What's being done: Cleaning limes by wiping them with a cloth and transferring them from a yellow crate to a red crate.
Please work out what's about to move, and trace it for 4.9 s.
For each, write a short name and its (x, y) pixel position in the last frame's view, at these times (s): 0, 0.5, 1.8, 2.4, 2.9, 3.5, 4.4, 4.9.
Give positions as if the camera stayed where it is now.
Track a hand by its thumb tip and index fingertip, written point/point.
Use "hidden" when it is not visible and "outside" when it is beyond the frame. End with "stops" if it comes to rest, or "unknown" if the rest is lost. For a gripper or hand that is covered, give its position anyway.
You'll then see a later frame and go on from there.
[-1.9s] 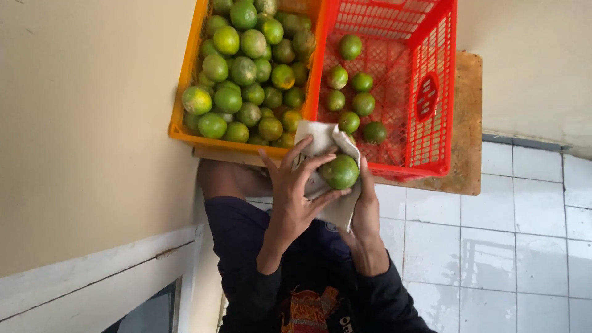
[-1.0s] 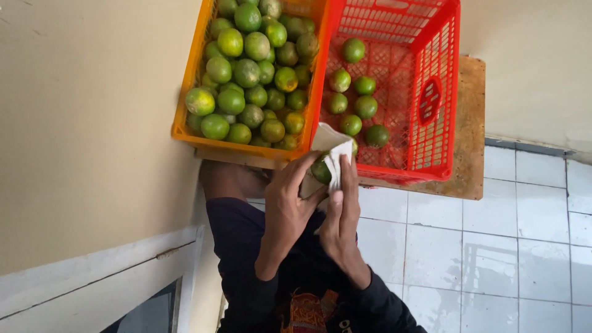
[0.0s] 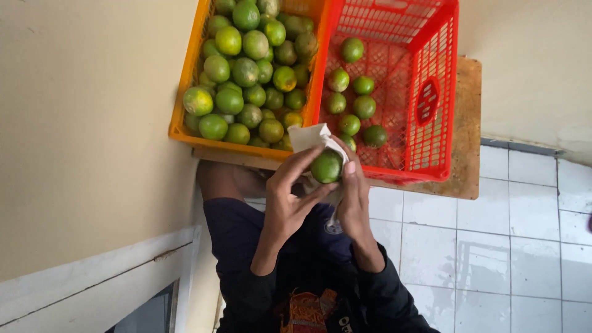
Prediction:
white printed cloth: (314, 141) (330, 154) (337, 156) (330, 150) (336, 163) (339, 147) (341, 152) (348, 184)
green lime: (327, 166) (323, 169) (319, 182) (324, 175) (330, 177) (337, 179) (333, 186) (337, 174)
left hand: (336, 181)/(321, 141) (332, 179)/(323, 145) (336, 188)/(328, 159) (332, 186)/(320, 155) (334, 183)/(326, 159) (347, 201)/(335, 159) (342, 201)/(339, 167) (345, 191)/(334, 151)
right hand: (351, 165)/(330, 137) (337, 189)/(341, 153) (338, 185)/(333, 151) (345, 178)/(333, 152) (327, 188)/(323, 163) (362, 183)/(368, 137) (353, 182)/(343, 147) (344, 212)/(358, 169)

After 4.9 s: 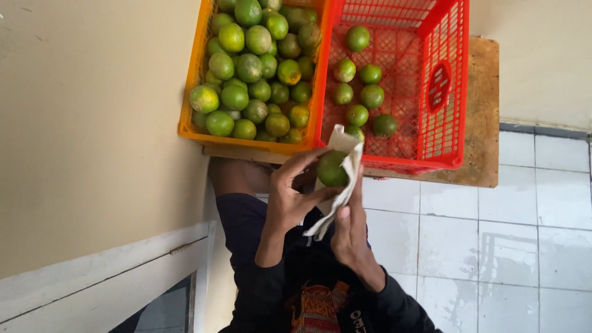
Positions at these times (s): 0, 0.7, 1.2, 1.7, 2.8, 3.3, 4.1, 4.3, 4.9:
white printed cloth: (344, 178) (339, 159) (344, 149) (333, 142) (344, 139) (325, 138) (321, 139) (342, 158) (331, 137)
green lime: (333, 168) (328, 170) (334, 180) (337, 179) (346, 179) (341, 171) (341, 171) (327, 156) (338, 169)
left hand: (342, 185)/(328, 145) (334, 181)/(329, 153) (347, 194)/(343, 159) (348, 198)/(340, 155) (352, 200)/(341, 159) (350, 191)/(335, 150) (352, 193)/(336, 150) (340, 180)/(331, 144) (345, 189)/(325, 153)
right hand: (341, 206)/(354, 162) (342, 185)/(347, 150) (347, 185)/(342, 151) (359, 170)/(333, 145) (370, 172)/(348, 142) (364, 173)/(344, 141) (367, 171)/(343, 136) (342, 199)/(343, 157) (369, 167)/(352, 136)

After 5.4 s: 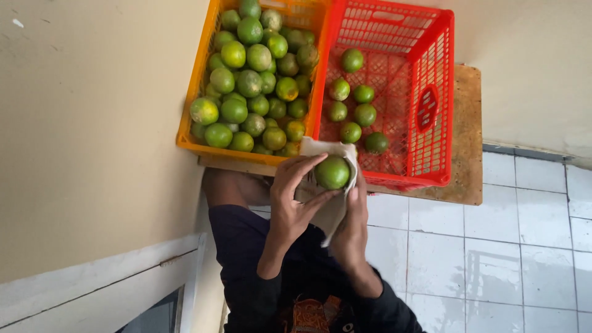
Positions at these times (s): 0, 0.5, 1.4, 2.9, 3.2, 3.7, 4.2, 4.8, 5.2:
white printed cloth: (329, 196) (329, 204) (334, 197) (326, 147) (327, 152) (321, 155) (342, 157) (340, 191) (340, 193)
green lime: (332, 172) (340, 173) (345, 176) (335, 177) (326, 185) (334, 182) (342, 179) (347, 176) (348, 171)
left hand: (337, 189)/(323, 153) (346, 190)/(329, 164) (353, 195)/(338, 161) (340, 193)/(324, 157) (338, 195)/(326, 163) (342, 202)/(329, 162) (351, 200)/(337, 159) (353, 198)/(345, 158) (351, 190)/(341, 150)
right hand: (355, 192)/(355, 161) (367, 178)/(336, 174) (372, 169)/(342, 164) (361, 175)/(333, 146) (339, 185)/(322, 154) (358, 179)/(339, 157) (356, 196)/(361, 164) (366, 185)/(359, 158) (369, 173)/(359, 157)

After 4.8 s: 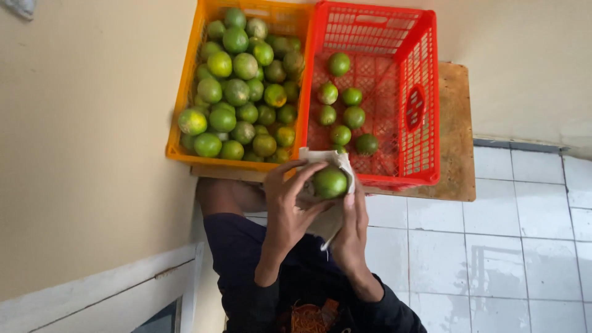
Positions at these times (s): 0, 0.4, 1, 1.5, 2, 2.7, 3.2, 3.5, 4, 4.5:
white printed cloth: (326, 197) (327, 200) (411, 137) (419, 129) (418, 133) (421, 133) (418, 133) stops
green lime: (329, 182) (332, 178) (314, 161) (329, 127) hidden hidden (316, 141) stops
left hand: (340, 204)/(328, 165) (338, 196)/(324, 157) (329, 179)/(307, 144) (330, 146)/(333, 108) (315, 132)/(317, 136) (318, 132)/(319, 134) (248, 76)/(261, 61) (239, 103)/(233, 77) (236, 116)/(214, 89) (233, 126)/(214, 105)
right hand: (349, 190)/(343, 165) (353, 179)/(344, 163) (445, 119)/(434, 124) (442, 123)/(439, 118) (431, 135)/(435, 116) (434, 134)/(438, 115) (432, 133)/(434, 113) (430, 131)/(431, 111) (431, 130)/(431, 111) (425, 133)/(429, 111)

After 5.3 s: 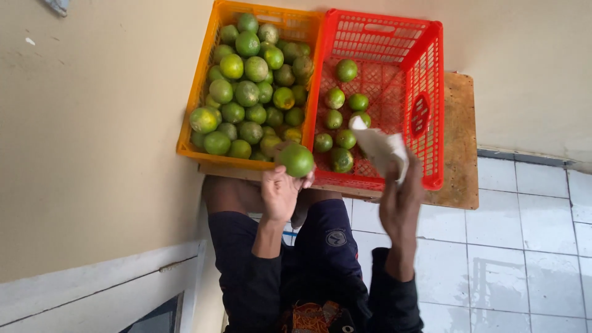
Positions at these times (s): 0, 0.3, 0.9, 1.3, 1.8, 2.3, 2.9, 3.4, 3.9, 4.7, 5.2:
white printed cloth: (379, 148) (367, 165) (357, 183) (354, 160) (357, 160) (347, 156) (347, 153) (351, 154) (353, 157) (347, 151) (353, 159)
green lime: (295, 160) (314, 175) (330, 180) (344, 171) (355, 190) (353, 179) (350, 181) (359, 178) (357, 188) (350, 180) (338, 176)
left hand: (281, 166)/(304, 153) (299, 177)/(315, 156) (322, 183)/(326, 159) (348, 189)/(337, 150) (355, 209)/(357, 172) (357, 196)/(346, 157) (359, 201)/(347, 162) (355, 197)/(342, 156) (361, 207)/(353, 165) (357, 198)/(339, 158) (349, 187)/(336, 153)
right hand: (393, 165)/(391, 149) (383, 186)/(385, 171) (377, 183)/(375, 176) (363, 194)/(368, 163) (375, 189)/(369, 161) (368, 184)/(364, 158) (372, 183)/(365, 154) (378, 188)/(378, 157) (380, 189)/(368, 158) (371, 185)/(360, 157) (351, 199)/(353, 168)

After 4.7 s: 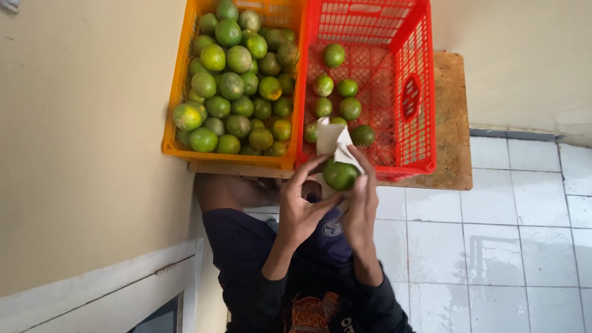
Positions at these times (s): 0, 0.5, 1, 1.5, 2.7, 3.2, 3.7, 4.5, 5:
white printed cloth: (336, 143) (343, 151) (339, 145) (324, 150) (332, 148) (341, 157) (337, 155) stops
green lime: (340, 174) (327, 171) (339, 184) (340, 179) (333, 175) (325, 179) (336, 195) (340, 192) (334, 180)
left hand: (348, 192)/(328, 151) (339, 180)/(325, 146) (345, 204)/(336, 165) (349, 204)/(331, 159) (342, 195)/(327, 156) (334, 199)/(322, 158) (344, 215)/(331, 171) (344, 214)/(336, 172) (342, 201)/(330, 158)
right hand: (362, 178)/(350, 148) (342, 193)/(342, 160) (360, 182)/(347, 153) (367, 180)/(344, 152) (353, 186)/(348, 156) (339, 199)/(338, 166) (359, 190)/(337, 157) (364, 188)/(339, 161) (355, 189)/(348, 154)

